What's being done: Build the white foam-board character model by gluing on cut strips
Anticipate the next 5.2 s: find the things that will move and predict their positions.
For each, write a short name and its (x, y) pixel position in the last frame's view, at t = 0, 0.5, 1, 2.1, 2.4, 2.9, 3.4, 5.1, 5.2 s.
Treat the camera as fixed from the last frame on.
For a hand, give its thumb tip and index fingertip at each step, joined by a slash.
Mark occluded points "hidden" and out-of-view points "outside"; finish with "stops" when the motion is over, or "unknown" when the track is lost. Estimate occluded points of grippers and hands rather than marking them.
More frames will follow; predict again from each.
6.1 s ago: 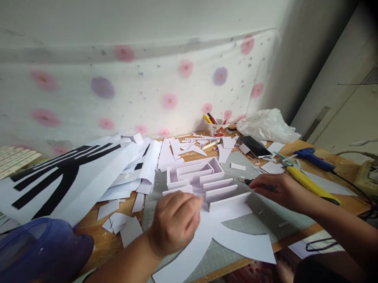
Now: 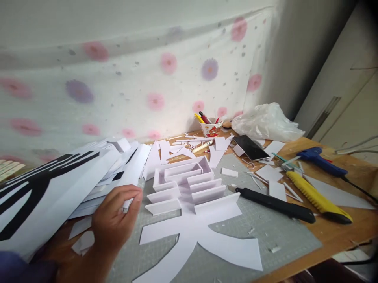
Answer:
left hand: (139, 196)/(143, 197) (133, 209)/(137, 210) (135, 216)/(140, 215) outside unknown

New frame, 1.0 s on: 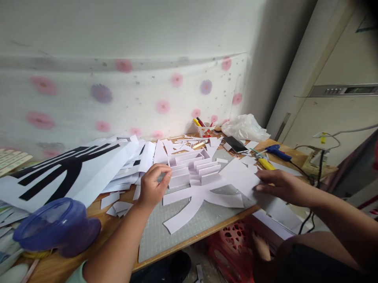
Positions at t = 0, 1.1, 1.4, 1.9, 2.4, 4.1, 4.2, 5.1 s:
black utility knife: (249, 175) (249, 175) (249, 175) (249, 175) (249, 175) (249, 175) (249, 175) (225, 182)
long white foam-board strip: (260, 191) (243, 199) (252, 205) (251, 207) (243, 205) (235, 222) (236, 223) (216, 212)
left hand: (170, 172)/(172, 174) (223, 200)/(220, 202) (232, 212)/(228, 218) (228, 212)/(226, 217) (225, 221)/(225, 228) (179, 170)/(181, 166) (178, 168)/(182, 165) (184, 167)/(190, 165)
right hand: (255, 186)/(259, 190) (248, 197)/(244, 205) (257, 202)/(251, 209) (252, 198)/(248, 205) (239, 221)/(232, 180) unknown

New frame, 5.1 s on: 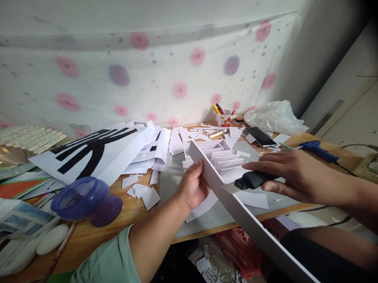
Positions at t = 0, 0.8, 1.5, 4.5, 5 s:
black utility knife: (254, 180) (245, 170) (291, 196) (310, 212) (252, 208)
long white foam-board strip: (239, 211) (241, 222) (271, 276) hidden hidden
left hand: (203, 158)/(209, 155) (206, 165)/(212, 168) (221, 185)/(223, 187) unknown
right hand: (262, 186)/(244, 170) (253, 179)/(237, 158) (298, 202)/(261, 163) (291, 215)/(281, 210) (246, 213)/(234, 204)

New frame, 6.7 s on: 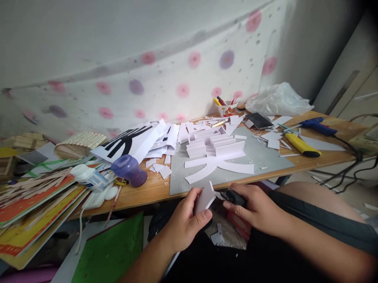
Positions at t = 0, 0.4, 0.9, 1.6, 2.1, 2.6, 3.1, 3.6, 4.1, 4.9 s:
black utility knife: (234, 197) (242, 216) (246, 222) (243, 220) (247, 224) (247, 231) (248, 232) (245, 226) (243, 223) (246, 230)
long white foam-board strip: (194, 219) (209, 219) (216, 225) (219, 234) (215, 230) (215, 231) (217, 233) (219, 234) (220, 236) (214, 231)
left hand: (212, 210)/(210, 199) (221, 231)/(217, 211) (230, 240)/(223, 219) (233, 251)/(224, 229) (227, 244)/(220, 223) (228, 247)/(220, 224) (230, 249)/(221, 225) (232, 252)/(223, 228) (233, 252)/(224, 230) (226, 244)/(215, 224)
right hand: (226, 204)/(230, 204) (241, 222)/(242, 224) (244, 227)/(246, 229) (238, 222)/(243, 227) (239, 226)/(244, 232) (245, 234)/(247, 236) (246, 235)/(248, 237) (243, 230)/(245, 234) (239, 226)/(241, 230) (241, 231)/(247, 238)

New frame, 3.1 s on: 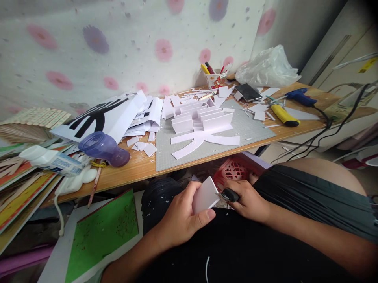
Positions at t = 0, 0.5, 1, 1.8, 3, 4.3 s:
black utility knife: (230, 195) (228, 190) (226, 188) (229, 193) (230, 195) (232, 197)
right hand: (228, 198)/(230, 199) (226, 194)/(228, 196) (223, 191)/(224, 194) (224, 195)/(229, 199) (224, 194)/(229, 197) (228, 197)/(231, 200)

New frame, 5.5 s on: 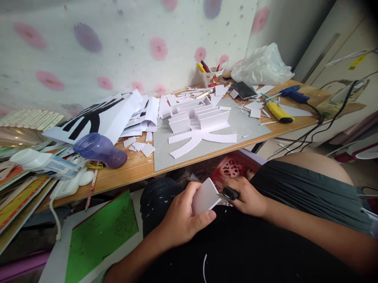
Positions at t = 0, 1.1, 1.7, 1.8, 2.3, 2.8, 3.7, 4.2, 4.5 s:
black utility knife: (230, 193) (223, 182) (211, 173) (213, 155) (183, 152) (212, 162) (217, 134) (216, 133) (222, 137)
long white foam-board strip: (203, 200) (204, 201) (186, 195) (172, 200) (96, 195) (152, 161) (162, 164) stops
white foam-board character model: (197, 126) (197, 126) (197, 126) (197, 126) (195, 125) (206, 127) (205, 132) (202, 132) (200, 127)
left hand: (215, 212)/(207, 194) (216, 214)/(208, 195) (194, 207)/(194, 181) (183, 213)/(183, 186) (103, 199)/(105, 212) (154, 164)/(152, 172) (164, 166)/(162, 174) (165, 166)/(164, 172) (166, 167)/(165, 171)
right hand: (226, 194)/(229, 197) (219, 186)/(223, 190) (197, 186)/(200, 182) (198, 168)/(202, 167) (186, 156)/(180, 153) (216, 159)/(207, 161) (205, 137)/(203, 135) (205, 135)/(205, 136) (216, 140)/(206, 120)

